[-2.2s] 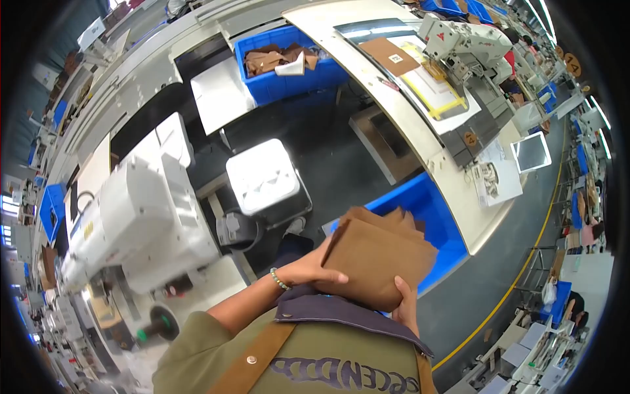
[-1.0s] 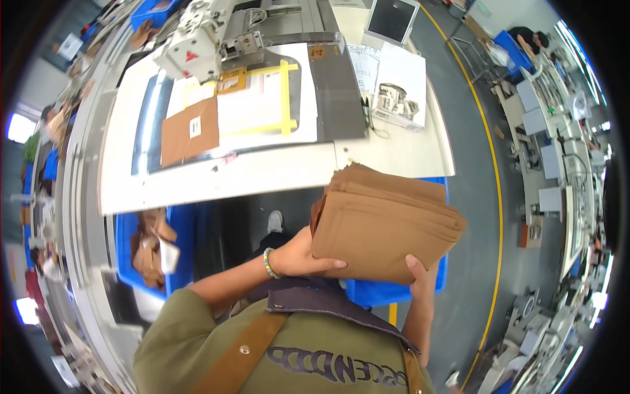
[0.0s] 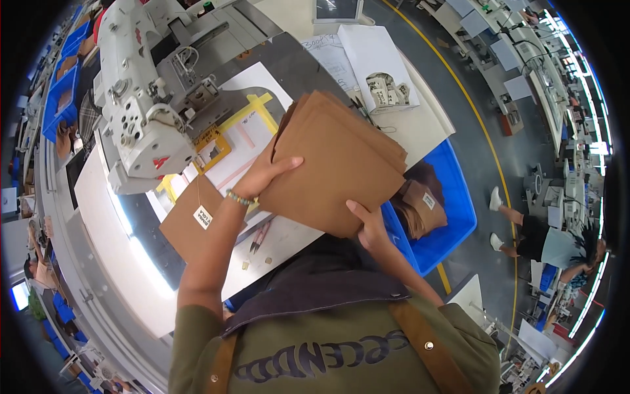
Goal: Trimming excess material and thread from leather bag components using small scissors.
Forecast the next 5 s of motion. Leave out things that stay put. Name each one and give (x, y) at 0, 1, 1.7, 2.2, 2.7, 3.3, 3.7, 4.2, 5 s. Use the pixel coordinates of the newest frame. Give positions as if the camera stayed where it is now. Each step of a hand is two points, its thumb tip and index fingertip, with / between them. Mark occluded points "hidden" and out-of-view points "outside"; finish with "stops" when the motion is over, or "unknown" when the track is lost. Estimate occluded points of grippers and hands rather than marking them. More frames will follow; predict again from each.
stack of plain brown panels: (333, 165) (333, 127) (314, 94) (312, 73) (308, 63) (308, 66) stops
white box of labels: (379, 71) (379, 71) (379, 71) (379, 71) (379, 71) (368, 68) (366, 70) (380, 95) (380, 95)
left hand: (302, 158)/(295, 130) (324, 99)/(299, 101) (347, 60)/(333, 59) (315, 114)/(288, 80) (309, 101)/(277, 65) (304, 104)/(275, 71) (300, 112)/(265, 83) (322, 249)/(341, 232) (312, 245)/(329, 228)
right hand: (350, 202)/(352, 185) (318, 156)/(310, 157) (264, 69)/(251, 64) (350, 140)/(346, 135) (320, 123)/(316, 124) (377, 69)/(389, 60) (383, 67)/(391, 60) (355, 270)/(357, 271) (340, 240)/(344, 233)

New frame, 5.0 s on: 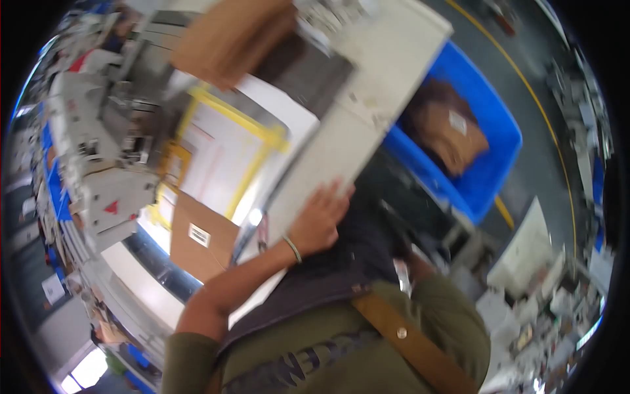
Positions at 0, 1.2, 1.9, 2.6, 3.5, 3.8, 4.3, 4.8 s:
pink thread snips: (263, 233) (263, 233) (263, 233) (263, 233) (250, 264) (246, 274) hidden hidden
left hand: (334, 227)/(348, 202) (363, 214)/(368, 193) (343, 215)/(352, 183) (334, 215)/(345, 194) (359, 242)/(354, 228) (337, 286)/(326, 281) (312, 328)/(302, 333) (303, 376)/(296, 373)
right hand: (375, 209)/(378, 199) (309, 167)/(304, 156) (359, 171)/(351, 159) (305, 226)/(289, 233) (237, 229)/(232, 226) (252, 292)/(243, 287) (291, 333)/(274, 334) (248, 352)/(241, 352)

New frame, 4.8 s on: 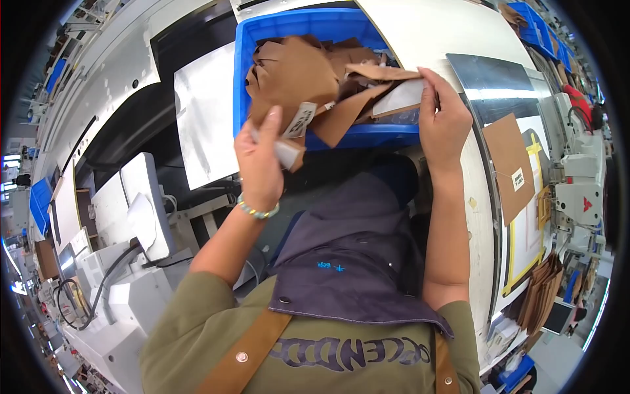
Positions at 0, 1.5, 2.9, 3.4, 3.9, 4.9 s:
pink thread snips: hidden (353, 179) hidden (341, 187) hidden hidden
bundle of labelled brown panels: (290, 94) (195, 174) (314, 216) (292, 205) (281, 193) (320, 172)
labelled brown panel: hidden (323, 122) (327, 212) (288, 202) (282, 194) hidden
labelled brown panel: hidden hidden (377, 149) (371, 145) (367, 143) (327, 172)
left hand: (279, 118)/(281, 104) (193, 185)/(189, 172) (302, 206)/(313, 203) (253, 204)/(278, 182) (244, 187)/(251, 170) (300, 195)/(302, 190)
right hand: (420, 87)/(421, 73) (332, 182)/(346, 181) (326, 244)/(312, 228) (337, 192)/(345, 187) (347, 193)/(355, 192) (339, 218)/(324, 221)

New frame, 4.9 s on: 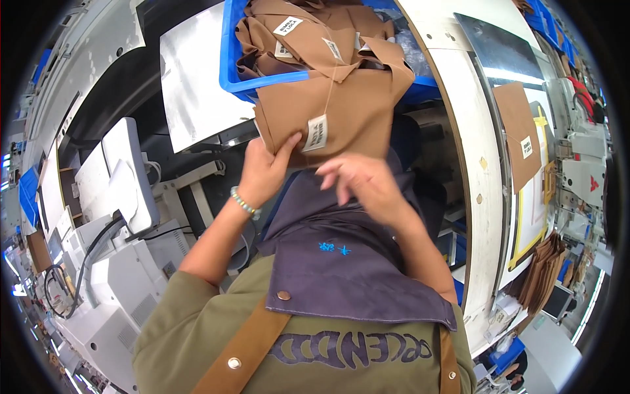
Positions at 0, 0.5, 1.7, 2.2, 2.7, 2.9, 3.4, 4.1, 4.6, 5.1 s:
bundle of labelled brown panels: (320, 118) (268, 195) (298, 135) (251, 175) (248, 146) (293, 135) (278, 165) (253, 152) (300, 126) (263, 181)
labelled brown panel: (330, 113) (269, 195) hidden hidden hidden hidden hidden hidden hidden hidden
labelled brown panel: (325, 47) (312, 84) (305, 130) (251, 180) hidden hidden hidden hidden hidden hidden
labelled brown panel: hidden hidden (313, 43) (315, 84) (310, 103) (302, 125) (283, 170) (252, 156) hidden hidden
labelled brown panel: hidden hidden hidden hidden hidden (315, 48) (315, 48) (321, 87) (307, 119) (263, 183)
left hand: (296, 143)/(298, 138) (247, 207)/(261, 201) (273, 151)/(275, 143) (224, 191)/(232, 181) (247, 147)/(255, 143) (250, 142)/(270, 129) (264, 180)/(263, 174) (234, 156)/(236, 160) (278, 140)/(281, 130) (225, 197)/(239, 187)
right hand: (344, 165)/(325, 170) (313, 156)/(317, 146) (309, 186)/(301, 196) (311, 154)/(319, 148) (298, 169)/(304, 170) (280, 198)/(290, 196) (311, 130)/(294, 132) (319, 140)/(321, 144) (280, 195)/(289, 199) (304, 142)/(303, 133)

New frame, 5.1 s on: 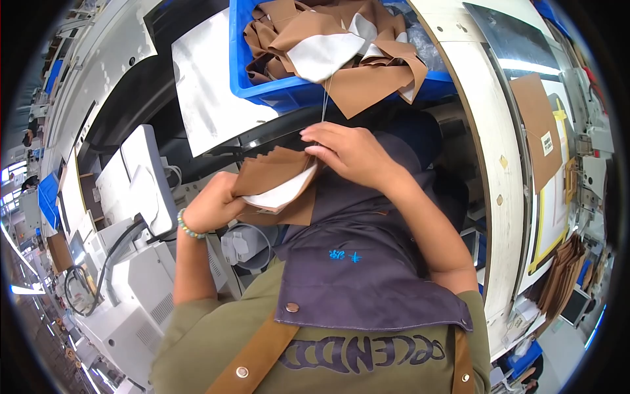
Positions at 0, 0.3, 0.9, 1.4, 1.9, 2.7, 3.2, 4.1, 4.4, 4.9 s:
pink thread snips: hidden hidden hidden hidden (323, 167) (314, 161) (308, 158) (327, 155) (334, 155) (334, 158)
bundle of labelled brown panels: (278, 185) (247, 188) (246, 118) (329, 157) (333, 138) (305, 136) (265, 171) (279, 163) (254, 158) (259, 156)
labelled brown panel: (278, 187) (246, 196) hidden hidden hidden hidden hidden hidden hidden hidden
labelled brown panel: (317, 47) (318, 69) (344, 137) (336, 143) (347, 119) (308, 135) (269, 179) (281, 163) (261, 161) (263, 160)
labelled brown panel: hidden hidden (370, 60) (370, 60) (370, 60) (370, 60) (347, 94) (358, 88) (353, 96) (356, 101)
left hand: (240, 202)/(254, 192) (228, 197)/(234, 192) (239, 153)/(244, 140) (317, 152)/(328, 144) (317, 131)/(329, 131) (288, 145)/(295, 137) (235, 191)/(246, 179) (258, 157)/(265, 152) (239, 156)/(246, 155) (240, 157)/(246, 157)
right hand: (316, 146)/(315, 136) (326, 150)/(339, 147) (342, 234)/(351, 229) (347, 161)/(357, 144) (322, 185)/(322, 148) (357, 145)/(343, 122) (317, 171)/(321, 163) (336, 154)/(344, 151) (332, 164)/(343, 158) (334, 168)/(348, 166)

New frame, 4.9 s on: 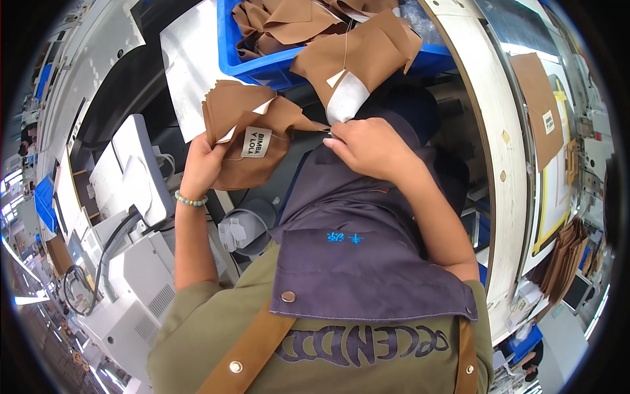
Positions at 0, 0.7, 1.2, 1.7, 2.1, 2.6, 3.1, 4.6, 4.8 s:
pink thread snips: (330, 132) hidden hidden hidden hidden hidden hidden (463, 154) (356, 196)
bundle of labelled brown panels: (251, 134) (254, 135) (299, 118) (303, 102) (272, 111) (250, 152) (245, 152) (327, 140) (335, 147)
labelled brown panel: (352, 67) (344, 63) (332, 93) (321, 88) (274, 103) (249, 154) (243, 156) hidden hidden
labelled brown panel: hidden hidden hidden hidden (351, 32) (351, 32) (328, 71) (325, 137) hidden
labelled brown panel: hidden hidden hidden hidden hidden hidden hidden (435, 82) (353, 129)
left hand: (231, 136)/(237, 136) (233, 136)/(241, 129) (288, 113)/(306, 107) (261, 104)/(296, 92) (231, 132)/(235, 118) (234, 166)/(234, 159) (226, 163)/(226, 159) (306, 109)/(312, 103) (318, 126)/(331, 123)
right hand: (330, 142)/(345, 140) (340, 120)/(346, 129) (306, 173)/(312, 181) (300, 174)/(311, 175) (322, 168)/(324, 169) (292, 121)/(285, 106) (334, 133)/(342, 129) (446, 145)/(450, 136) (361, 197)/(368, 187)

